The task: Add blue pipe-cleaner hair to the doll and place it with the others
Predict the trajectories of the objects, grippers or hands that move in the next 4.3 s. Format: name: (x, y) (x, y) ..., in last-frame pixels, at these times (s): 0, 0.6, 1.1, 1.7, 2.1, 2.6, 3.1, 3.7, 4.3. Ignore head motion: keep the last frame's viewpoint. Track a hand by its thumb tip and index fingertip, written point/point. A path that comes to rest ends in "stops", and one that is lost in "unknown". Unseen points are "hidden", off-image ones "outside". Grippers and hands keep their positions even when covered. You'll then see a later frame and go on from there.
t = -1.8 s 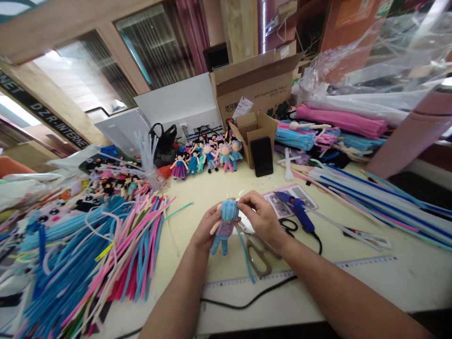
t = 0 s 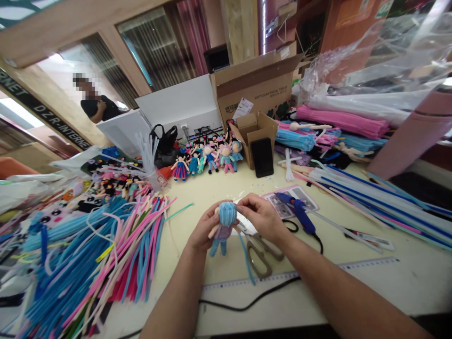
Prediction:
blue-haired pipe-cleaner doll with lilac top: (224, 228) (220, 225) (231, 217) (232, 218) (234, 222) (238, 229) (237, 227) stops
left hand: (220, 213)/(230, 203) (215, 211)/(220, 193) (233, 217)/(227, 200) (233, 218)/(229, 201) (234, 216)/(223, 193) (237, 222)/(233, 202) (220, 207)/(222, 192) (210, 200)/(210, 205) (210, 199)/(213, 203)
right hand: (237, 207)/(238, 211) (241, 202)/(239, 202) (228, 220)/(229, 205) (236, 217)/(231, 211) (234, 212)/(230, 208) (231, 215)/(226, 206) (230, 225)/(227, 212) (229, 224)/(229, 212) (230, 220)/(230, 208)

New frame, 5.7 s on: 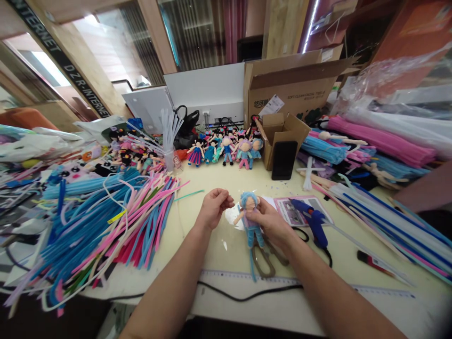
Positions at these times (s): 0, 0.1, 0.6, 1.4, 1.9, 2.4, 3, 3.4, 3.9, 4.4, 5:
blue-haired pipe-cleaner doll with lilac top: (251, 218) (251, 218) (251, 219) (251, 217) (251, 217) (234, 205) (240, 209) (242, 210) (243, 211) (243, 211) (249, 210)
left hand: (230, 191)/(226, 197) (231, 192)/(228, 194) (229, 194)/(231, 190) (229, 189)/(231, 195) (237, 196)/(241, 196) (237, 195)/(240, 193) (246, 202)/(246, 198) (248, 204)/(248, 200) (250, 205)/(249, 200) (251, 206)/(247, 202) (249, 213)/(248, 207)
right hand: (245, 213)/(246, 202) (246, 213)/(246, 202) (245, 213)/(246, 202) (246, 212)/(247, 201) (246, 212)/(246, 196) (259, 196)/(256, 194) (262, 195)/(266, 204) (261, 199)/(257, 198) (263, 198)/(260, 189) (254, 202)/(259, 197) (249, 210)/(257, 197)

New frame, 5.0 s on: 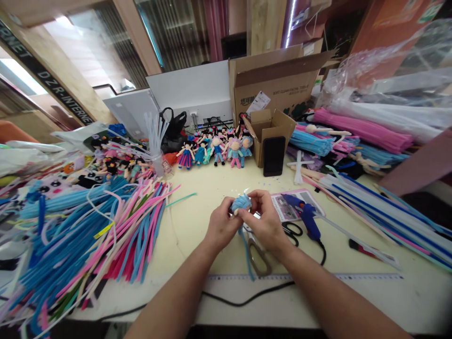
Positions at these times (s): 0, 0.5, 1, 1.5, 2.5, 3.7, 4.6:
blue-haired pipe-cleaner doll with lilac top: (241, 210) (239, 214) (241, 221) (243, 217) (239, 214) (227, 204) (213, 201)
left hand: (241, 213)/(240, 208) (246, 209)/(242, 204) (247, 210)/(247, 205) (238, 203)/(247, 202) (231, 202)/(237, 195) (222, 191)/(232, 192) (205, 184)/(218, 185)
right hand: (240, 210)/(248, 197) (250, 198)/(248, 197) (245, 202)/(248, 197) (247, 201)/(249, 195) (252, 197)/(250, 194) (248, 199)/(250, 207) (266, 234)/(257, 233)

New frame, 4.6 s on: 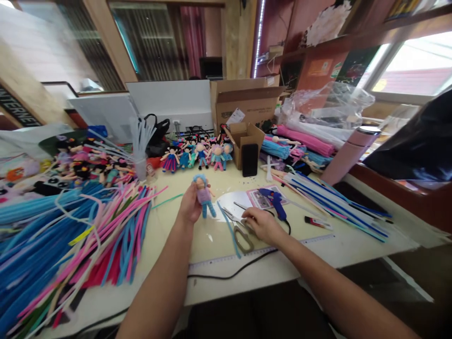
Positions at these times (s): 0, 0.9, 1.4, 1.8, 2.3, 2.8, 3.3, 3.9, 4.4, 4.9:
blue-haired pipe-cleaner doll with lilac top: (203, 195) (204, 198) (209, 201) (212, 200) (213, 199) (215, 201) (216, 202) stops
light blue pipe cleaner: (232, 234) (232, 201) (227, 185) (230, 183) (227, 183) (228, 184) stops
left hand: (197, 180)/(207, 182) (201, 187)/(206, 185) (208, 189)/(213, 190) (211, 191)/(214, 189) (212, 193)/(213, 187) (214, 194)/(216, 188) (214, 194)/(216, 189) stops
right hand: (248, 218)/(241, 220) (235, 201)/(234, 193) (235, 187)/(231, 188) (233, 189)/(227, 188) (234, 190)/(224, 186) (232, 191)/(224, 188) (231, 192)/(223, 190) stops

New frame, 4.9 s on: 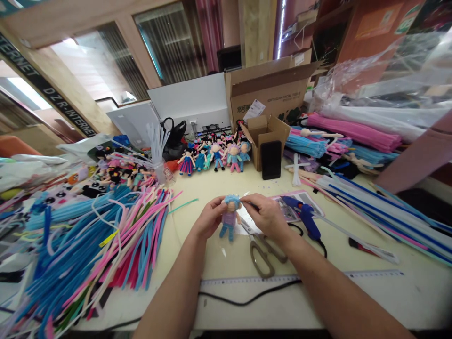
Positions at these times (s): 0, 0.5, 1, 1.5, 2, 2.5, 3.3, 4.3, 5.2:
blue-haired pipe-cleaner doll with lilac top: (229, 218) (230, 218) (229, 217) (230, 212) (232, 220) (233, 221) (234, 224) (232, 223) (224, 200)
light blue pipe cleaner: (241, 201) (240, 200) (249, 195) (243, 198) (254, 206) (253, 209) (253, 210) (263, 203) (246, 223)
left hand: (228, 204)/(232, 200) (228, 205)/(231, 199) (227, 204)/(229, 197) (229, 211)/(230, 196) (233, 221)/(238, 207) (234, 225)/(240, 209) (234, 226)/(240, 211) (234, 210)/(233, 197) (226, 206)/(221, 191)
right hand: (245, 203)/(238, 202) (246, 203)/(239, 202) (248, 196)/(248, 198) (248, 197)/(244, 203) (244, 209)/(247, 210) (242, 214)/(248, 214) (246, 216)/(247, 216) (254, 192)/(252, 191) (250, 196)/(249, 207)

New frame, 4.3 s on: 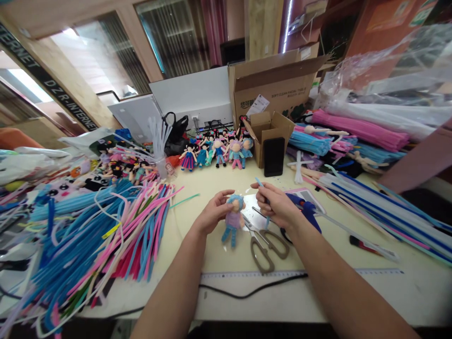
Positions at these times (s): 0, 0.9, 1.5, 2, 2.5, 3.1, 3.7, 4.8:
blue-haired pipe-cleaner doll with lilac top: (233, 218) (225, 196) (239, 201) (235, 201) stops
light blue pipe cleaner: (265, 200) (247, 218) (243, 226) stops
left hand: (236, 206)/(235, 193) (228, 201)/(223, 187) (240, 210)/(237, 190) (240, 209)/(234, 206) stops
right hand: (256, 188)/(254, 187) (252, 192)/(250, 203) (243, 209)/(240, 193) (242, 209)/(240, 189) (244, 199)/(244, 193) (248, 197)/(244, 199) (247, 196)/(247, 197) (246, 196)/(248, 196)

